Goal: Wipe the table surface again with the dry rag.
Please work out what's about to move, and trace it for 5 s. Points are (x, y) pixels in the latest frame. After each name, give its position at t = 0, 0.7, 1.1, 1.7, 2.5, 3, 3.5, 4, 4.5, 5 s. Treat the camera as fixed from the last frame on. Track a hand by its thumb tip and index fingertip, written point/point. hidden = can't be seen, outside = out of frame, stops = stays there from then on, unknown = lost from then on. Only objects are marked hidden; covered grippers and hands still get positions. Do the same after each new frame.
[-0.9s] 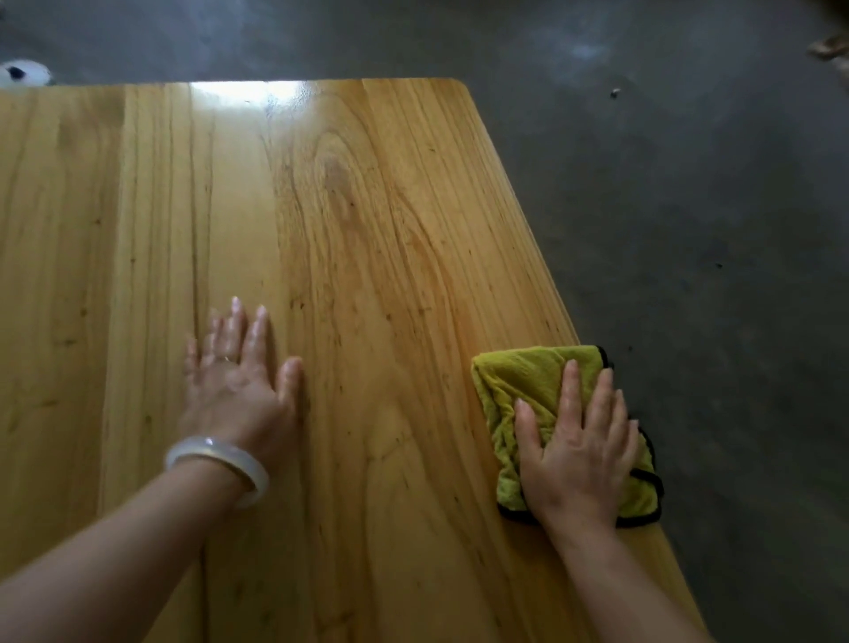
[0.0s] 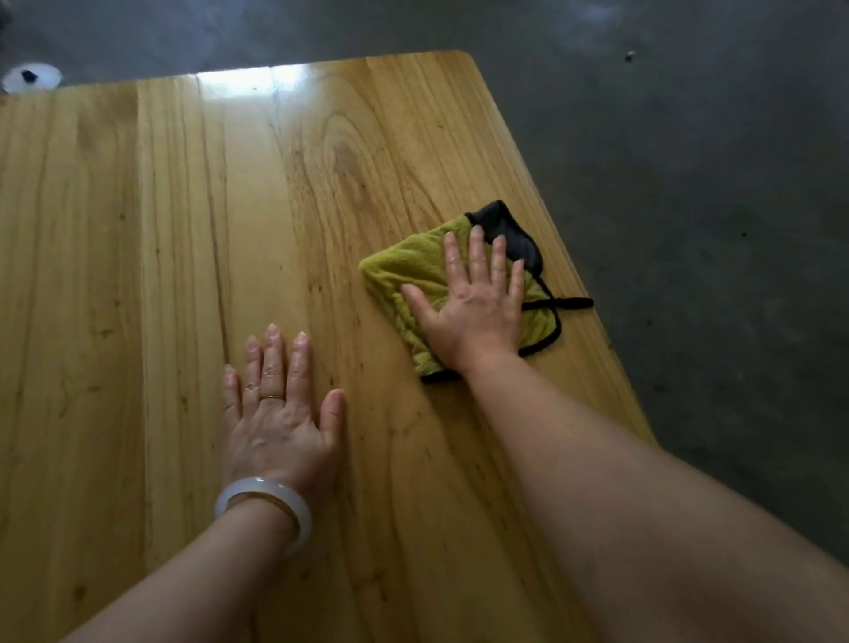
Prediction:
yellow rag with black trim: (464, 292) (631, 506) (638, 606) outside outside outside outside outside outside (104, 577)
left hand: (332, 388)/(293, 330) (333, 387)/(296, 334) (369, 461)/(354, 390) outside outside outside outside outside outside outside
right hand: (410, 285)/(456, 231) (587, 477)/(645, 429) (586, 578)/(649, 522) outside/(508, 602) outside outside outside outside outside outside/(51, 527)

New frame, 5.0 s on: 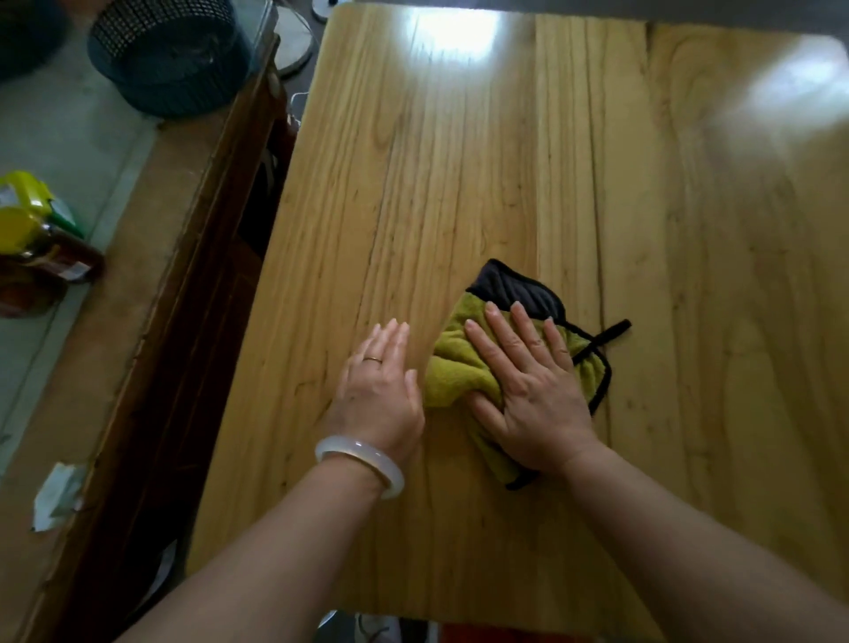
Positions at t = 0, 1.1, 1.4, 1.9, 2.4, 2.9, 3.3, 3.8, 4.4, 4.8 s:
yellow rag with black trim: (517, 369) (641, 274) (476, 230) (337, 232) (344, 262) (571, 230) (700, 358) (676, 491) (560, 557) (476, 543)
left hand: (411, 361)/(404, 315) (403, 410)/(412, 350) (403, 392)/(418, 353) (414, 392)/(426, 359) (394, 378)/(413, 353) (391, 381)/(411, 349) (389, 393)/(404, 346) (421, 397)/(418, 330) (450, 487)/(498, 415) (433, 477)/(463, 479)
right hand: (465, 387)/(473, 325) (592, 251)/(639, 216) (423, 231)/(453, 180) (288, 258)/(278, 204) (315, 297)/(284, 260) (531, 244)/(531, 199) (647, 360)/(664, 306) (621, 503)/(639, 432) (520, 575)/(499, 510) (490, 481)/(447, 492)

